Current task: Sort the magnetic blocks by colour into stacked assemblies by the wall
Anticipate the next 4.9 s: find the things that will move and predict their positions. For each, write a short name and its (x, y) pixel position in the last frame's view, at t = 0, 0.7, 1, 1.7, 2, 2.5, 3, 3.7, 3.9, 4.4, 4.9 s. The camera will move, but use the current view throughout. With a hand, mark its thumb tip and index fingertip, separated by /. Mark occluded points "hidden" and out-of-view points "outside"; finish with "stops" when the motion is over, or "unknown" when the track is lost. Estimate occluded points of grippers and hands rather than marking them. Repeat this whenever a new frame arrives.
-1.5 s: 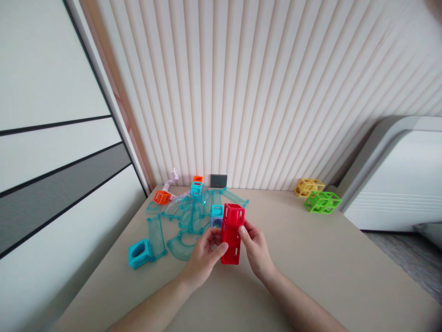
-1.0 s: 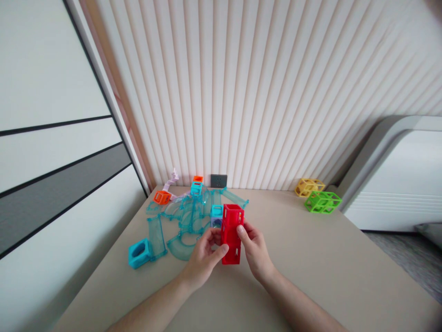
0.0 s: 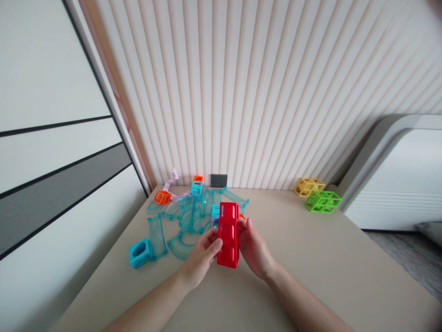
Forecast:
red magnetic block stack: (229, 234) (235, 248) (237, 252) (237, 259) (229, 235) (225, 224) (228, 222) (245, 219) (268, 197) (286, 188) (287, 183)
left hand: (221, 239)/(228, 234) (226, 252)/(236, 237) (226, 255)/(236, 243) (225, 260)/(239, 246) (222, 243)/(227, 233) (220, 238)/(218, 223) (221, 236)/(219, 224) (214, 231)/(221, 230) (222, 239)/(227, 243) (230, 249)/(231, 254) (233, 250)/(232, 261)
right hand: (249, 217)/(228, 220) (250, 227)/(230, 232) (251, 241)/(225, 235) (253, 249)/(226, 244) (240, 233)/(226, 222) (231, 236)/(224, 218) (230, 234)/(227, 225) (238, 234)/(241, 218) (258, 209)/(264, 200) (280, 194)/(288, 189) (280, 190)/(287, 186)

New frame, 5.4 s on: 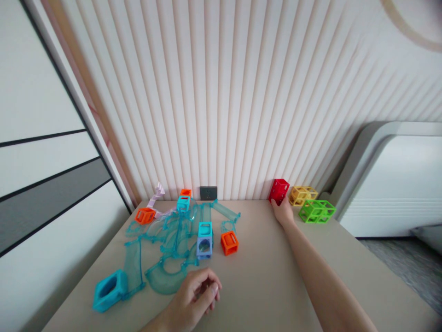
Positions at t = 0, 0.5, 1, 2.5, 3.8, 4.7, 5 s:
orange magnetic cube: (229, 243) (229, 243) (229, 243) (232, 265) (232, 249) stops
left hand: (219, 282)/(220, 294) (219, 280)/(219, 292) (222, 310)/(225, 315) (216, 287)/(224, 269) (202, 266)/(207, 258) (148, 213)/(144, 204) (152, 216)/(151, 208)
right hand: (273, 199)/(279, 194) (271, 200)/(288, 193) (263, 216)/(260, 205) (237, 257)/(226, 250) (229, 254)/(223, 238) (229, 256)/(220, 248) (229, 257)/(220, 248)

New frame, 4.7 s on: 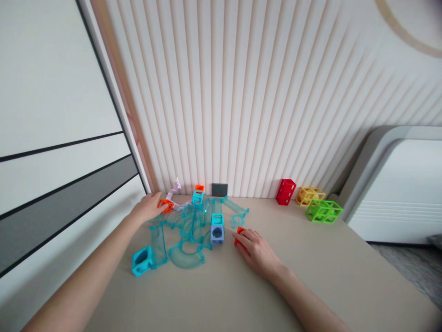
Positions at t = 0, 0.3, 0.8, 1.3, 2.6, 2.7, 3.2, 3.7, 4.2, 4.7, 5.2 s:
orange magnetic cube: (239, 236) (239, 236) (239, 236) (251, 224) (240, 244) (239, 243) (239, 249) (238, 251) (234, 245) (227, 237) (227, 237)
orange magnetic cube: (166, 206) (168, 202) (170, 190) (226, 246) (230, 259) (229, 260) (222, 256) (221, 257) (216, 252) (227, 258) (228, 257)
left hand: (168, 203)/(165, 195) (171, 206)/(169, 200) (174, 189)/(170, 185) (225, 246)/(225, 239) (232, 260)/(230, 239) (232, 260)/(229, 239) (231, 265)/(227, 242) (233, 265)/(229, 244) (225, 254)/(222, 236) (227, 250)/(228, 238) (227, 250)/(227, 236)
right hand: (239, 243)/(230, 236) (239, 244)/(231, 236) (241, 243)/(232, 234) (255, 226)/(256, 214) (243, 243)/(238, 228) (243, 245)/(237, 231) (236, 263)/(235, 227) (236, 265)/(233, 233) (233, 265)/(232, 230) (237, 249)/(229, 236) (232, 251)/(229, 243)

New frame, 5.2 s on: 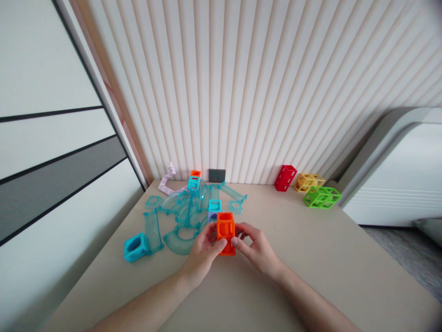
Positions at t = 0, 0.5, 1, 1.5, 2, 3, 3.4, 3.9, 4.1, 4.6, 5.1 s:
orange magnetic cube: (225, 224) (227, 223) (229, 226) (241, 212) (237, 214) stops
orange magnetic cube: (227, 245) (228, 243) (229, 245) (236, 228) (234, 225) stops
orange magnetic cube: (195, 174) (195, 174) (195, 174) (195, 174) (195, 174) (202, 173) (200, 168) (207, 171) (210, 171) (216, 174) (219, 179)
turquoise magnetic cube: (193, 184) (193, 184) (193, 184) (193, 184) (193, 184) (203, 178) (205, 176) (211, 179) (214, 180) hidden hidden
left hand: (226, 238)/(225, 223) (222, 232)/(226, 220) (221, 236)/(225, 221) (214, 235)/(214, 214) (210, 231)/(217, 225) (203, 178)/(200, 173) (201, 171)/(197, 170) (206, 174)/(201, 170) (209, 177)/(206, 169) (213, 179)/(213, 168) (216, 184)/(216, 174)
right hand: (231, 239)/(227, 230) (236, 238)/(227, 228) (235, 240)/(229, 231) (243, 225)/(239, 216) (239, 227)/(238, 216) (239, 231)/(236, 218) stops

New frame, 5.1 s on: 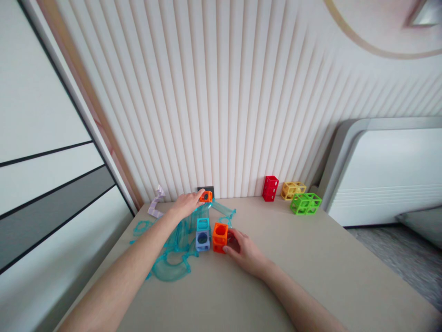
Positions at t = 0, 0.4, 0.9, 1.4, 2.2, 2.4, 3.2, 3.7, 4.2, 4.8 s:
orange magnetic cube: (220, 231) (220, 231) (220, 231) (220, 231) (234, 220) (235, 219) (236, 223) (225, 235) (219, 230) (219, 232)
orange magnetic cube: (219, 245) (219, 245) (219, 245) (219, 245) (232, 238) (235, 236) (232, 243) (222, 257) (217, 251) (218, 254)
orange magnetic cube: (206, 196) (205, 196) (206, 194) (202, 186) (211, 251) (217, 260) (220, 271) (217, 275) (210, 274) (211, 279)
left hand: (203, 202)/(204, 192) (200, 199)/(205, 191) (201, 203)/(207, 191) (202, 191)/(203, 182) (213, 252)/(211, 236) (216, 261)/(218, 247) (224, 281)/(223, 253) (222, 271)/(223, 253) (211, 257)/(224, 256) (210, 261)/(225, 261)
right hand: (225, 248)/(222, 234) (225, 248)/(222, 234) (225, 248)/(223, 233) (225, 248)/(223, 234) (238, 227)/(233, 222) (240, 225)/(235, 222) (241, 234)/(235, 226) (230, 250)/(225, 235) (228, 247)/(218, 245) (227, 265)/(214, 263)

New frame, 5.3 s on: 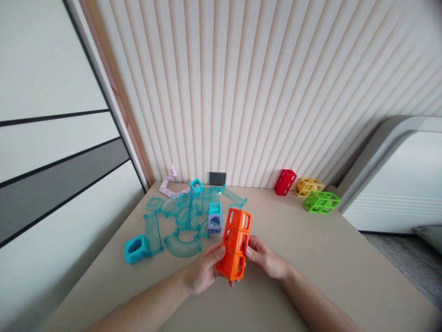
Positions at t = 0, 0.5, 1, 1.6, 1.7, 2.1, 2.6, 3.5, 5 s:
orange magnetic cube: (238, 220) (238, 221) (231, 213) (230, 212) (231, 212) (230, 212) (231, 212) (232, 212) (291, 188)
orange magnetic cube: (235, 242) (234, 242) (231, 233) (230, 232) (231, 232) (230, 231) (230, 231) (231, 233) (286, 197)
orange magnetic cube: (231, 266) (230, 265) (231, 251) (232, 250) (232, 251) (231, 252) (230, 250) (231, 250) (282, 204)
left hand: (226, 247)/(241, 251) (225, 246)/(238, 249) (231, 244)/(231, 231) (229, 240)/(230, 231) (229, 241)/(231, 232) (228, 240)/(232, 232) (228, 238)/(234, 230) (229, 241)/(232, 229) (232, 248)/(233, 240)
right hand: (247, 249)/(229, 250) (244, 249)/(227, 252) (238, 245)/(229, 236) (236, 241)/(231, 237) (236, 241)/(231, 237) (239, 238)/(233, 237) (237, 240)/(231, 237) (237, 239)/(232, 238) (278, 204)/(285, 202)

